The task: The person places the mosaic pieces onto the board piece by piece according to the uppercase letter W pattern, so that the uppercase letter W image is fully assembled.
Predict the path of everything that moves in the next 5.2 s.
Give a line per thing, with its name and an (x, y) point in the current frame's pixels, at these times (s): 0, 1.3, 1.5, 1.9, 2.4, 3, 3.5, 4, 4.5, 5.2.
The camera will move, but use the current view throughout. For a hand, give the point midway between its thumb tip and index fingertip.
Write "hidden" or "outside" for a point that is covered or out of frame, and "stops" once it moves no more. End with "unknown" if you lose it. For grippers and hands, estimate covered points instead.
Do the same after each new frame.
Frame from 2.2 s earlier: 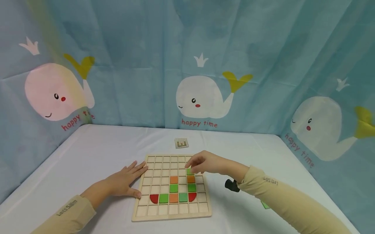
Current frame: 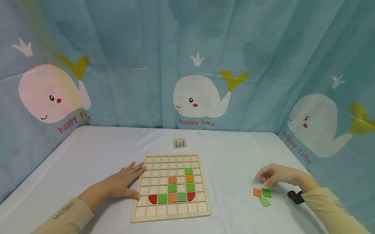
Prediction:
green square mosaic tile: (267, 193) (266, 191) (267, 191) (265, 190) (254, 177) (235, 168) (225, 166) (216, 168) (204, 170) (185, 177)
right hand: (258, 185) (264, 194) (265, 192) (265, 189) (254, 179) (232, 166) (221, 165) (212, 166) (201, 169) (182, 175)

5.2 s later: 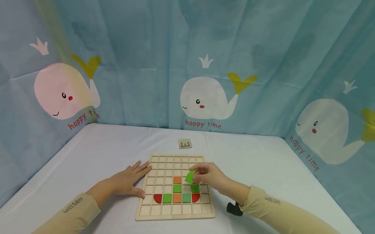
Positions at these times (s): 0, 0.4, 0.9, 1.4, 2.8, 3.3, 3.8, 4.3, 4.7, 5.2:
green square mosaic tile: (190, 177) (179, 186) (166, 186) (160, 187) stops
right hand: (187, 176) (176, 183) (162, 184) (156, 187) (175, 169) (195, 159) (213, 157) (224, 160) (235, 164) (244, 173)

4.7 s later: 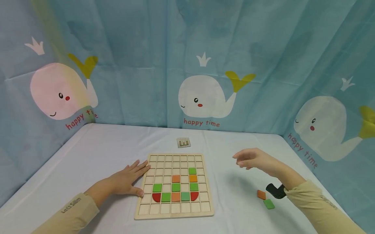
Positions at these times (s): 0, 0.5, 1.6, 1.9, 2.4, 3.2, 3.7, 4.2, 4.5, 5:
orange square mosaic tile: (261, 194) (261, 194) (261, 194) (261, 195) (260, 195) (257, 189) (250, 178) (238, 173) (233, 170) (221, 166)
right hand: (233, 163) (243, 171) (256, 194) (258, 197) (258, 197) (256, 192) (246, 180) (234, 173) (228, 170) (216, 167)

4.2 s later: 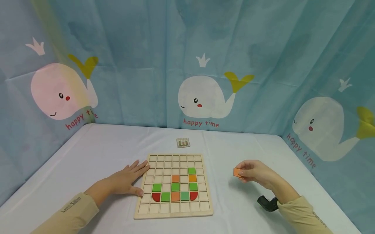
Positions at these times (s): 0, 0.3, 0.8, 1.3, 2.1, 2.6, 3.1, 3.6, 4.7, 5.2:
orange square mosaic tile: (237, 172) (232, 170) (220, 166) (209, 166) (191, 168) (183, 172) (174, 175) (163, 176) (158, 178) (158, 179)
right hand: (233, 173) (227, 170) (215, 167) (205, 167) (189, 167) (179, 171) (170, 174) (157, 175) (156, 178) (169, 166)

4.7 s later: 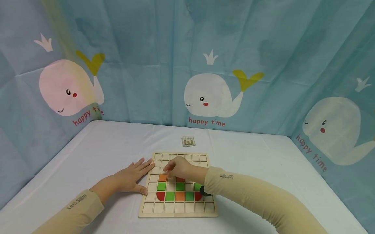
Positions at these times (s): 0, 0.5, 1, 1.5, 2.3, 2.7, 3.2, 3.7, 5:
right hand: (161, 177) (174, 165) (199, 162) (217, 163) (252, 185) (268, 203) (271, 209) stops

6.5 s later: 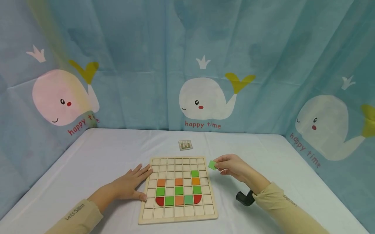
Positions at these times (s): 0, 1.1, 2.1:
light green square mosaic tile: (212, 165) (181, 168) (164, 172)
right hand: (210, 166) (178, 166) (161, 172)

